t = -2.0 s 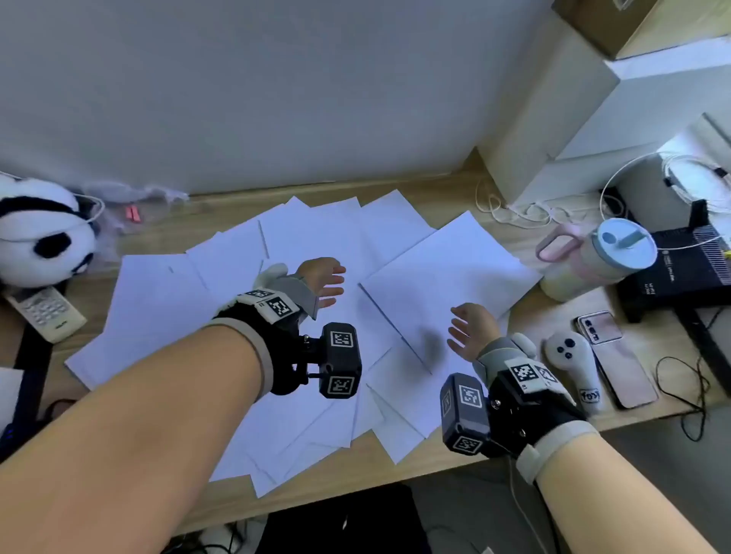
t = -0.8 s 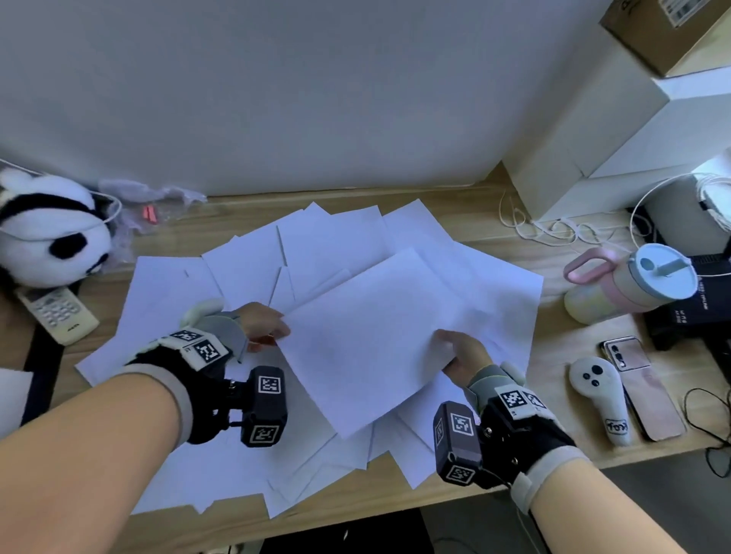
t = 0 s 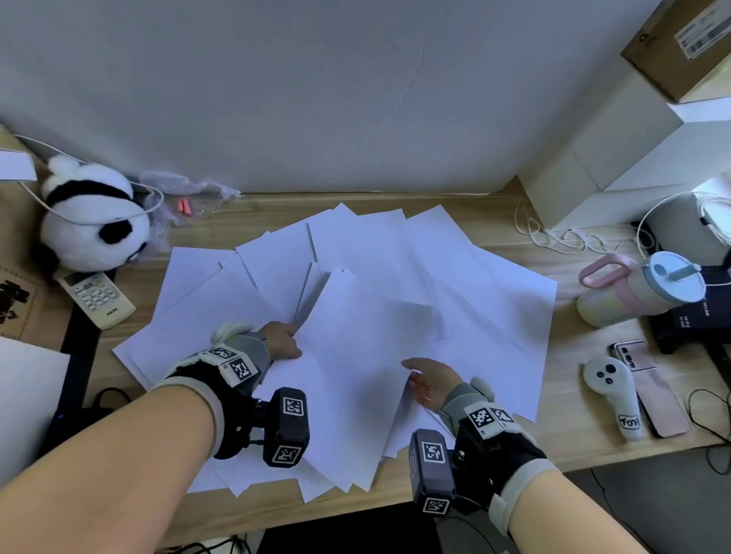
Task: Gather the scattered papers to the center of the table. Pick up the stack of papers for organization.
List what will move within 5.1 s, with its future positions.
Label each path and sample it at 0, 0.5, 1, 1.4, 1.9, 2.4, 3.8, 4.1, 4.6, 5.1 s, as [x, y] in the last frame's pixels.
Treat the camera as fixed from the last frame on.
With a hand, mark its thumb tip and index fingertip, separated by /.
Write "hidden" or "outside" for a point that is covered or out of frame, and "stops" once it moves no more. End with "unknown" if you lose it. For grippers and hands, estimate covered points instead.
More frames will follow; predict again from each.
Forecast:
stack of white papers: [356, 371] [362, 298] [377, 289] [337, 303] [330, 327] [363, 339] [387, 237] [389, 241] [392, 242] [389, 254]
left hand: [300, 351]/[292, 339] [310, 303]/[305, 296] [344, 295]/[329, 301] [278, 313]/[288, 314] [272, 332]/[263, 334] [323, 354]/[310, 353] [349, 256]/[338, 236] [350, 260]/[340, 237] [343, 250]/[338, 231] [337, 272]/[337, 266]
right hand: [402, 365]/[406, 368] [444, 307]/[443, 314] [417, 308]/[417, 308] [455, 311]/[465, 303] [450, 329]/[457, 327] [405, 337]/[411, 341] [432, 277]/[432, 256] [437, 271]/[431, 252] [429, 257]/[431, 240] [403, 274]/[405, 262]

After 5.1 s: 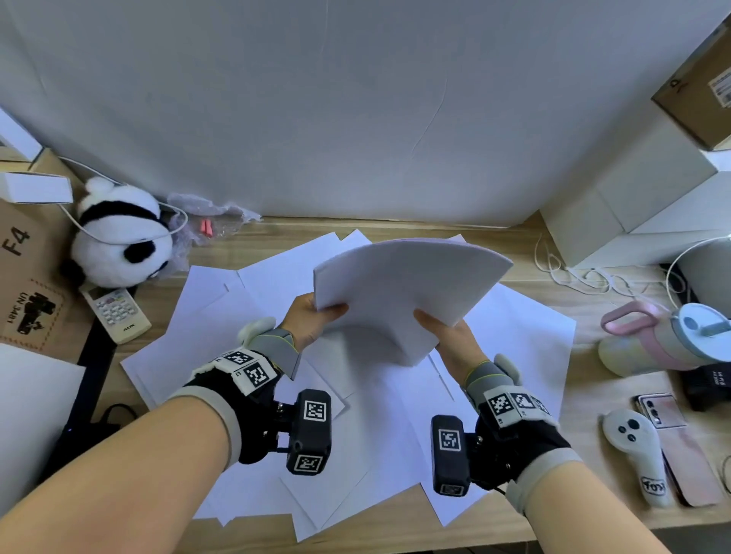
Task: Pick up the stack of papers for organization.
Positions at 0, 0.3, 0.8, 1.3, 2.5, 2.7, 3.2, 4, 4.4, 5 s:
stack of white papers: [400, 291] [365, 298] [291, 370] [271, 385] [339, 330] [329, 338] [340, 329] [363, 282] [361, 279] [351, 353]
left hand: [346, 305]/[347, 299] [320, 308]/[322, 302] [207, 366]/[201, 370] [212, 374]/[206, 373] [266, 344]/[269, 342] [279, 341]/[272, 350] [304, 348]/[283, 354] [326, 308]/[317, 297] [321, 300]/[314, 298] [234, 321]/[231, 305]
right hand: [413, 312]/[416, 298] [417, 315]/[407, 311] [346, 352]/[341, 352] [308, 386]/[312, 375] [393, 327]/[391, 320] [380, 329]/[379, 328] [395, 355]/[389, 350] [377, 318]/[383, 296] [384, 309]/[387, 298] [387, 358]/[388, 353]

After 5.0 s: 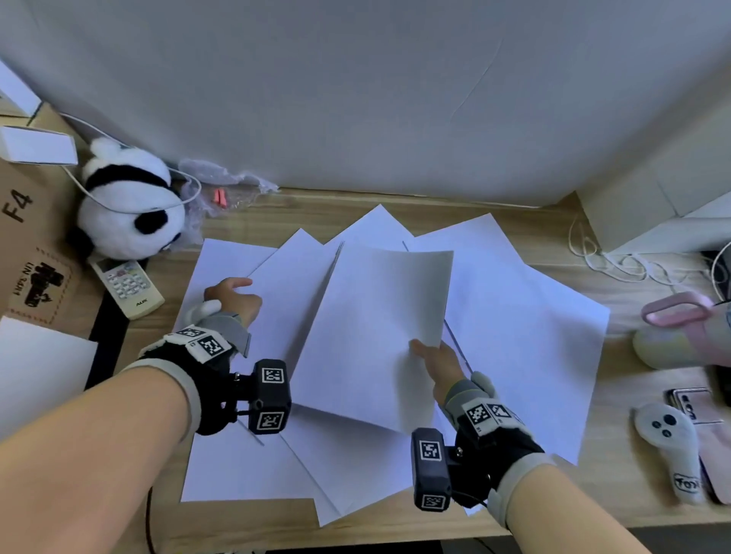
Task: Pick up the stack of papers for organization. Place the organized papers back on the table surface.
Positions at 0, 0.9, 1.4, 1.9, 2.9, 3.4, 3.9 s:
stack of white papers: [375, 337] [376, 341] [343, 353] [364, 322] [391, 263] [345, 389] [361, 360]
left hand: [252, 300]/[248, 282] [252, 325]/[237, 316] [290, 328]/[282, 332] [311, 347]/[309, 335] [336, 293]/[332, 285] [299, 399]/[292, 394] [299, 356]/[259, 348]
right hand: [414, 344]/[413, 337] [413, 349]/[415, 345] [386, 357]/[386, 349] [406, 338]/[407, 324] [423, 303]/[421, 300] [384, 372]/[395, 359] [420, 359]/[412, 351]

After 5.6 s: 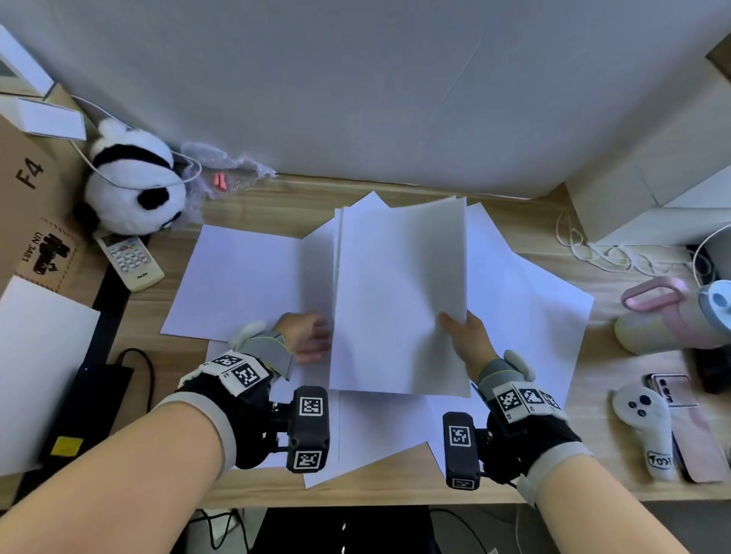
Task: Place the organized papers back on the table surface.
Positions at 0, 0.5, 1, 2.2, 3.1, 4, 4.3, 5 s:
stack of white papers: [400, 299] [409, 324] [414, 330] [408, 351] [403, 355] [417, 249] [411, 247] [369, 306]
white paper sheet: [246, 283] [265, 277] [289, 271] hidden hidden hidden hidden hidden
white paper sheet: [280, 394] [280, 394] [280, 394] [278, 344] [403, 343] hidden hidden hidden
left hand: [324, 313]/[329, 323] [288, 311]/[320, 337] [278, 335]/[285, 332] [228, 333]/[214, 328] [353, 317]/[350, 308] [366, 269]/[355, 259] [372, 259]/[366, 254] [343, 295]/[321, 304]
right hand: [442, 313]/[435, 304] [453, 338]/[448, 333] [452, 344]/[453, 345] [450, 365]/[446, 361] [456, 322]/[451, 331] [454, 265]/[461, 254] [444, 268]/[452, 255] [516, 322]/[526, 318]

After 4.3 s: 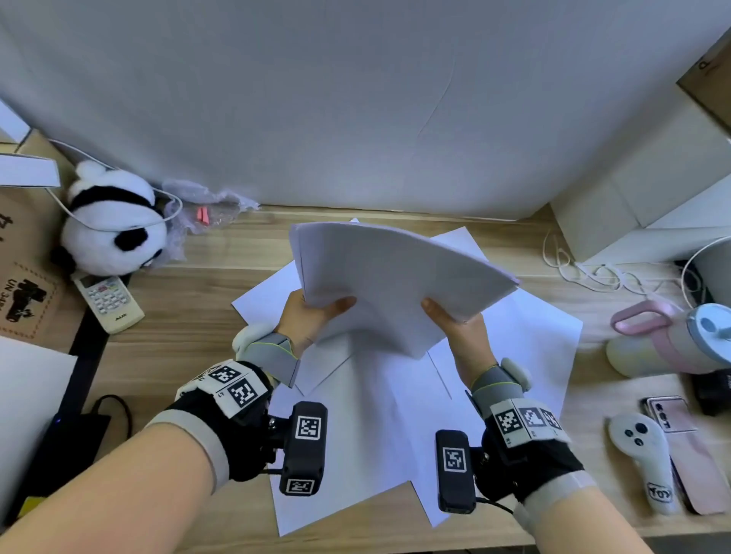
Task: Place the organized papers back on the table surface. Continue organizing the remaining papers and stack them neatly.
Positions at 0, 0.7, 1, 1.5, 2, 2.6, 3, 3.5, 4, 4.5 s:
stack of white papers: [391, 283] [354, 339] [352, 344] [337, 351] [348, 355] [334, 376] [306, 352] [300, 380] [321, 367] [301, 358]
white paper sheet: [451, 288] [451, 288] [485, 302] [515, 265] [366, 353] hidden hidden hidden hidden hidden
white paper sheet: hidden hidden hidden [469, 308] [469, 308] [455, 312] [482, 304] [375, 344] [313, 374] hidden
white paper sheet: [265, 299] [265, 299] [265, 299] [265, 299] [265, 299] [265, 299] [265, 299] [265, 299] [265, 299] [387, 275]
left hand: [351, 296]/[345, 292] [326, 330]/[306, 339] [322, 337]/[289, 349] [297, 349]/[285, 348] [304, 331]/[297, 343] [288, 379]/[283, 376] [264, 360]/[242, 360] [271, 354]/[280, 366] [271, 379]/[268, 364] [250, 377]/[246, 362]
right hand: [425, 303]/[432, 290] [506, 349]/[516, 344] [509, 351]/[544, 335] [513, 344]/[520, 338] [414, 402]/[411, 393] [434, 354]/[440, 362] [518, 353]/[511, 340] [438, 359]/[423, 351] [403, 350]/[397, 350] [412, 318]/[406, 328]

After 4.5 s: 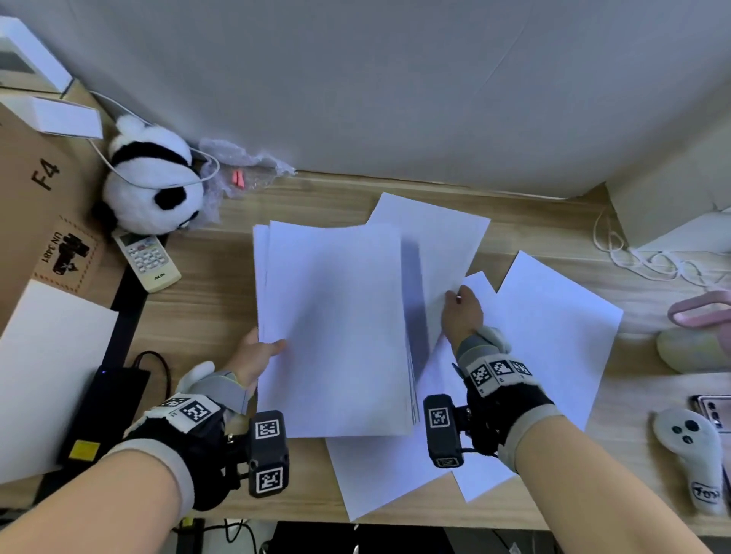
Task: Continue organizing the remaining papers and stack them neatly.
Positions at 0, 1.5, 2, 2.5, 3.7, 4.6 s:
stack of white papers: [333, 329] [354, 354] [363, 347] [357, 338] [412, 349] [432, 352]
white paper sheet: [377, 468] [487, 215] [371, 344] hidden hidden hidden
white paper sheet: [474, 366] [474, 366] [474, 366] [475, 382] [426, 344] hidden
white paper sheet: [557, 334] [557, 334] [557, 334] [557, 334] [534, 327] [544, 310]
left hand: [283, 344]/[279, 329] [309, 345]/[312, 347] [288, 312]/[322, 336] [307, 350]/[303, 332] [362, 343]/[359, 335] [387, 347]/[382, 344]
right hand: [451, 295]/[444, 305] [533, 260]/[525, 240] [420, 330]/[413, 320] [505, 360]/[534, 346] [510, 351]/[522, 350] [502, 355]/[501, 360]

